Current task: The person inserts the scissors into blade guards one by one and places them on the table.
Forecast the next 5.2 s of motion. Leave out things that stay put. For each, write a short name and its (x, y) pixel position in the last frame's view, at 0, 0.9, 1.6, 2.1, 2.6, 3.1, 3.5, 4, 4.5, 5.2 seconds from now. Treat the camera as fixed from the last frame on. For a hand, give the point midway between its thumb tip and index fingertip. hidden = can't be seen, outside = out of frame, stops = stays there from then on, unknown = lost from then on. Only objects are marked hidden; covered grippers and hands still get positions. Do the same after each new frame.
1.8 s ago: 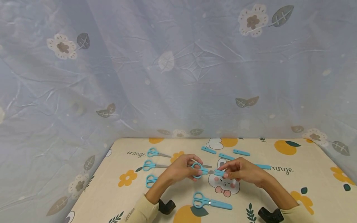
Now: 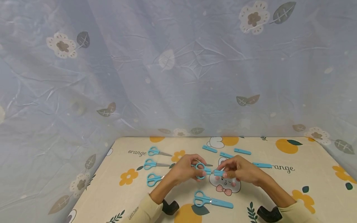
blue-handled scissors: (208, 172) (208, 173) (208, 173) (208, 174) (208, 177) (208, 179) (207, 180) (206, 182) stops
blue blade guard: (220, 173) (218, 175) (217, 175) (217, 177) (217, 179) (218, 182) (218, 183) (218, 185) (219, 186) (220, 187)
left hand: (205, 168) (207, 170) (207, 171) (207, 171) (204, 174) (201, 175) (199, 176) (199, 178) (199, 179) (199, 171)
right hand: (219, 172) (218, 173) (217, 174) (217, 175) (219, 179) (220, 181) (221, 182) (222, 185) (222, 185) (225, 177)

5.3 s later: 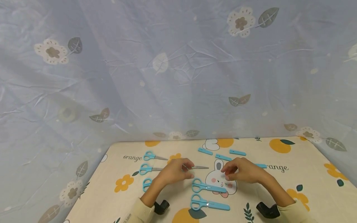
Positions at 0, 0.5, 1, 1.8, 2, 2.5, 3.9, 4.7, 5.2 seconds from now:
blue-handled scissors: (196, 167) (196, 167) (196, 167) (196, 167) (196, 167) (196, 167) (190, 169) (190, 165) (189, 162)
blue blade guard: (260, 165) (260, 165) (260, 165) (260, 165) (260, 165) (260, 165) (252, 166) (246, 168) (241, 167)
left hand: (193, 172) (188, 166) (185, 162) (183, 161) (184, 161) (187, 163) (187, 168) (186, 163) (185, 161)
right hand: (222, 176) (237, 168) (248, 165) (253, 163) (253, 163) (253, 165) (249, 168) (244, 168) (240, 167)

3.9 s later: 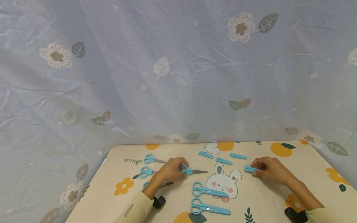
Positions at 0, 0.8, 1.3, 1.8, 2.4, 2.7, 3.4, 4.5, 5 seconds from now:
blue-handled scissors: (191, 172) (191, 170) (190, 166) (191, 166) (192, 166) (193, 166) (194, 166) (199, 167) (199, 167)
blue blade guard: (253, 170) (247, 172) (242, 170) (236, 169) (230, 171) (227, 170) (223, 169) (221, 169) (220, 170)
left hand: (187, 172) (187, 166) (186, 164) (188, 163) (189, 163) (190, 163) (192, 163) (196, 163) (197, 163)
right hand: (250, 171) (245, 172) (241, 170) (234, 169) (230, 169) (227, 169) (224, 168) (220, 168) (219, 168)

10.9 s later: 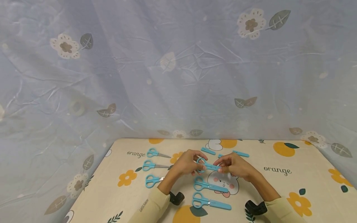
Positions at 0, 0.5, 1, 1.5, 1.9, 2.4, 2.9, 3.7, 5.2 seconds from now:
left hand: (206, 163) (204, 163) (202, 163) (201, 164) (200, 163) (200, 161) (199, 162) (198, 159) (183, 150)
right hand: (215, 167) (215, 168) (215, 169) (216, 170) (215, 170) (215, 170) (215, 170) (215, 166) (228, 155)

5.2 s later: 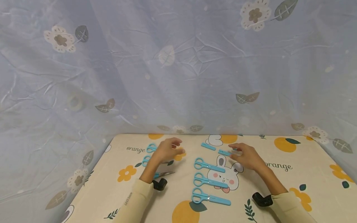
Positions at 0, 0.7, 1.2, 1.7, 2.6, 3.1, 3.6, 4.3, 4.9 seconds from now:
blue-handled scissors: (146, 160) (146, 160) (146, 160) (146, 160) (146, 160) (146, 160) (146, 160) (154, 159) (154, 159)
left hand: (183, 146) (176, 145) (168, 144) (157, 149) (148, 153) (148, 156) (149, 159) stops
right hand: (229, 151) (231, 151) (238, 149) (243, 151) (244, 147) (241, 147) (238, 149) stops

